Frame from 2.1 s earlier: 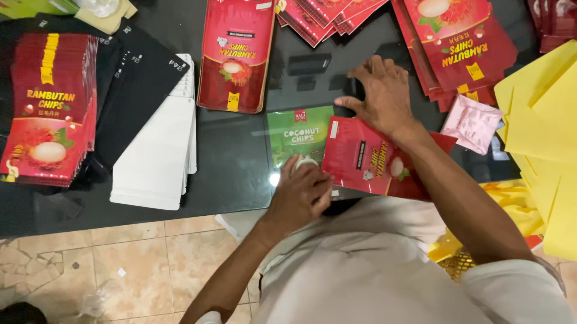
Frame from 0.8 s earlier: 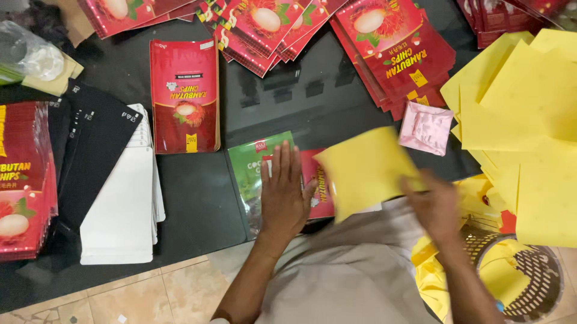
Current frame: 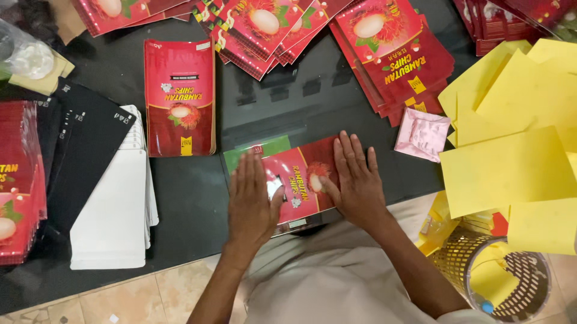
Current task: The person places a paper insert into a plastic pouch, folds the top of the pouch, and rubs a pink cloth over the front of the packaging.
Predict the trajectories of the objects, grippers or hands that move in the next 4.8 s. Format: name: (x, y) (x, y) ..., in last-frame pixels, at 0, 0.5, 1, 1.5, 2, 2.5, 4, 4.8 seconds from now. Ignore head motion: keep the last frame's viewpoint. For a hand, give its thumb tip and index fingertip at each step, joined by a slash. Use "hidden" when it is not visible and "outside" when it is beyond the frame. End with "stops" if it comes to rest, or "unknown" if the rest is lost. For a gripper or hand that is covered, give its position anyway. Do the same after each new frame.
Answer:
red rambutan chips pouch: (302, 180) (283, 156) (311, 150) (309, 151) (303, 151) stops
pink folded cloth: (422, 135) (387, 194) (327, 195) (314, 203) (281, 136) (273, 133) (358, 215) (312, 129)
left hand: (288, 190)/(265, 157) (295, 221)/(283, 191) (334, 221)/(337, 215) (332, 224)/(336, 217) (335, 224)/(341, 210) (336, 225)/(343, 205) (312, 177)/(294, 136) (350, 203)/(338, 169)
right hand: (319, 179)/(335, 142) (376, 229)/(376, 176) (332, 197)/(319, 182) (316, 207)/(305, 191) (299, 147)/(277, 136) (285, 136)/(273, 131) (372, 214)/(341, 208) (316, 131)/(303, 124)

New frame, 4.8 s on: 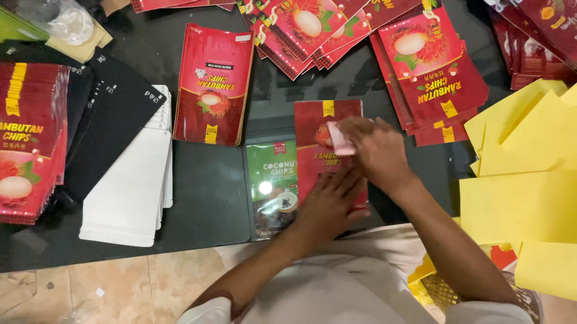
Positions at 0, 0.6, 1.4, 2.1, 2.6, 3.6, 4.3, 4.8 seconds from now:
red rambutan chips pouch: (331, 157) (306, 173) (298, 180) (298, 180) (299, 182) (250, 190) (342, 16) (336, 25)
pink folded cloth: (345, 137) (383, 190) (367, 174) (327, 218) (393, 151) (443, 198) stops
white blank pouch: (124, 189) (124, 189) (124, 189) (124, 189) (124, 189) (124, 189) (124, 189) (267, 202)
left hand: (372, 216)/(363, 180) (346, 186)/(335, 148) (350, 197)/(329, 146) (310, 237)/(316, 230) (309, 242)/(316, 240) (217, 191)/(219, 186) (186, 178)/(183, 164) (276, 233)/(292, 208)
right hand: (348, 140)/(335, 130) (385, 200)/(365, 182) (363, 183)/(345, 167) (330, 213)/(313, 196) (406, 169)/(388, 135) (346, 110)/(336, 98) (355, 32)/(360, 36) (404, 90)/(422, 79)

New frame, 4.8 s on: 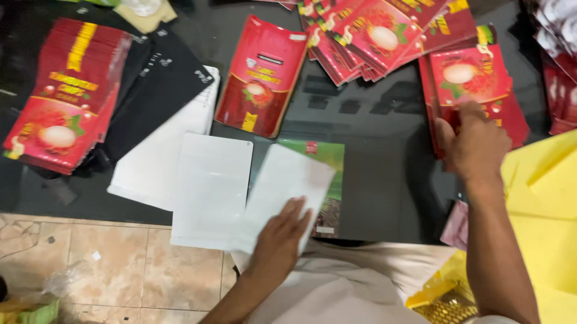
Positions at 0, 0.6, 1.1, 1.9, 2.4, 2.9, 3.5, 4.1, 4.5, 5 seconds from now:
white blank pouch: (284, 200) (339, 158) (358, 178) (358, 178) (358, 178) (358, 178) (358, 178) (358, 178) (358, 178) (361, 191)
second white blank pouch: (212, 192) (225, 183) stops
red rambutan front label with large fruit: (471, 90) (484, 120) (389, 187) (356, 260) (372, 252) (381, 240) (365, 179) (363, 165) (364, 165) (364, 186)
second yellow backing sheet: hidden (486, 123) (430, 170) (360, 229) (391, 215) (435, 186) hidden hidden (407, 154) hidden
left hand: (288, 232)/(309, 210) (362, 175)/(365, 143) (368, 189)/(365, 155) (358, 238)/(360, 236) (368, 234)/(370, 224) (335, 197)/(331, 195) (338, 135)/(332, 144) (335, 131)/(330, 143) (333, 133)/(329, 145) (328, 146)/(323, 141)
right hand: (441, 117)/(460, 110) (506, 162)/(499, 150) (388, 236)/(385, 230) (353, 236)/(359, 222) (398, 237)/(401, 204) (403, 241)/(380, 206) (395, 156)/(407, 139) (391, 151)/(392, 143) (390, 148)/(391, 142) (379, 159)/(385, 152)

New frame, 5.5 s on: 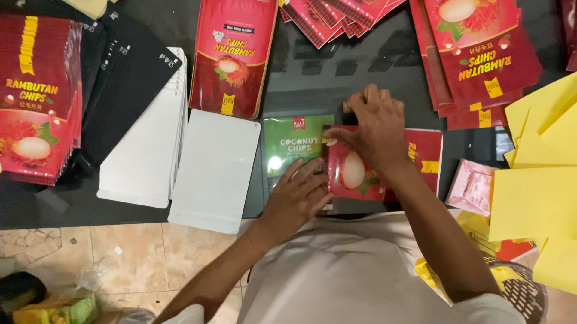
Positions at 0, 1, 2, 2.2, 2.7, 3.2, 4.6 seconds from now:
pink folded cloth: (472, 187) (472, 187) (472, 187) (469, 202) (363, 202) (348, 195) (316, 179)
white blank pouch: (383, 165) (365, 172) (362, 165) (346, 144) (348, 140) (349, 136) (348, 150)
red rambutan front label with large fruit: (383, 164) (357, 171) (361, 165) (346, 143) (349, 140) (349, 136) (348, 149)
second yellow backing sheet: hidden (408, 159) (559, 225) stops
left hand: (337, 193)/(327, 187) (367, 183)/(339, 132) (334, 180)/(326, 149) (332, 194)/(334, 171) (363, 217)/(362, 215) (365, 221)/(367, 213) (318, 135)/(325, 120)
right hand: (331, 136)/(350, 112) (432, 173)/(440, 166) (411, 171)/(462, 128) (445, 234)/(485, 183) (363, 201)/(348, 182) (355, 186)/(338, 170) (321, 166)/(317, 165)

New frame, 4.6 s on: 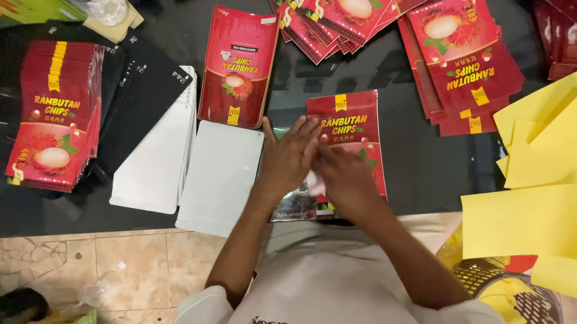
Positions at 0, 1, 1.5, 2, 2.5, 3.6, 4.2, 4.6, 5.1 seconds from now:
pink folded cloth: (317, 183) (416, 240) (378, 193) (347, 132) (402, 227) (423, 194) (464, 147) stops
white blank pouch: (346, 153) (350, 154) (359, 155) (345, 157) (346, 170) (339, 170) (327, 159) (342, 159) (345, 166)
red rambutan front label with large fruit: (346, 153) (345, 152) (349, 158) (338, 164) (338, 169) (333, 171) hidden hidden hidden
left hand: (318, 140)/(324, 126) (387, 191)/(373, 145) (355, 194)/(349, 176) (349, 199)/(323, 140) (339, 204)/(326, 143) (384, 206)/(370, 140) (397, 214)/(400, 210) (352, 187)/(352, 179) (256, 108)/(253, 113)
right hand: (322, 170)/(318, 169) (430, 245)/(398, 220) (384, 201)/(362, 185) (346, 129)/(337, 122) (415, 233)/(385, 220) (412, 194)/(402, 195) (433, 141)/(439, 117) (359, 164)/(351, 149) (355, 172)/(350, 157)

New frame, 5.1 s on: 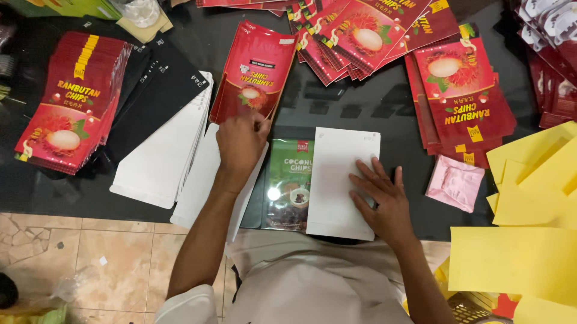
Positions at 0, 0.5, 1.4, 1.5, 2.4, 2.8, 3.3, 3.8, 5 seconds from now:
white blank pouch: (343, 184) (352, 165) (352, 165) (352, 165) (352, 165) (352, 165) (352, 165) (352, 165) (407, 193)
red rambutan back label with small fruit: (255, 79) (390, 176) (366, 252) (366, 253) (359, 245) (358, 213) (350, 202) (353, 200) (375, 216)
left hand: (266, 119)/(262, 124) (366, 228)/(369, 225) (357, 215)/(364, 221) (361, 215)/(367, 220) (321, 197)/(321, 194) (326, 166)/(326, 170) (319, 146)/(318, 159) (318, 145)/(319, 158) (330, 223)/(323, 212)
right hand: (351, 193)/(349, 178) (398, 191)/(405, 183) (362, 207)/(367, 200) (365, 206)/(370, 202) (400, 243)/(368, 212) (387, 176)/(388, 169) (377, 160)/(379, 152) (377, 156)/(377, 150) (342, 160)/(360, 158)

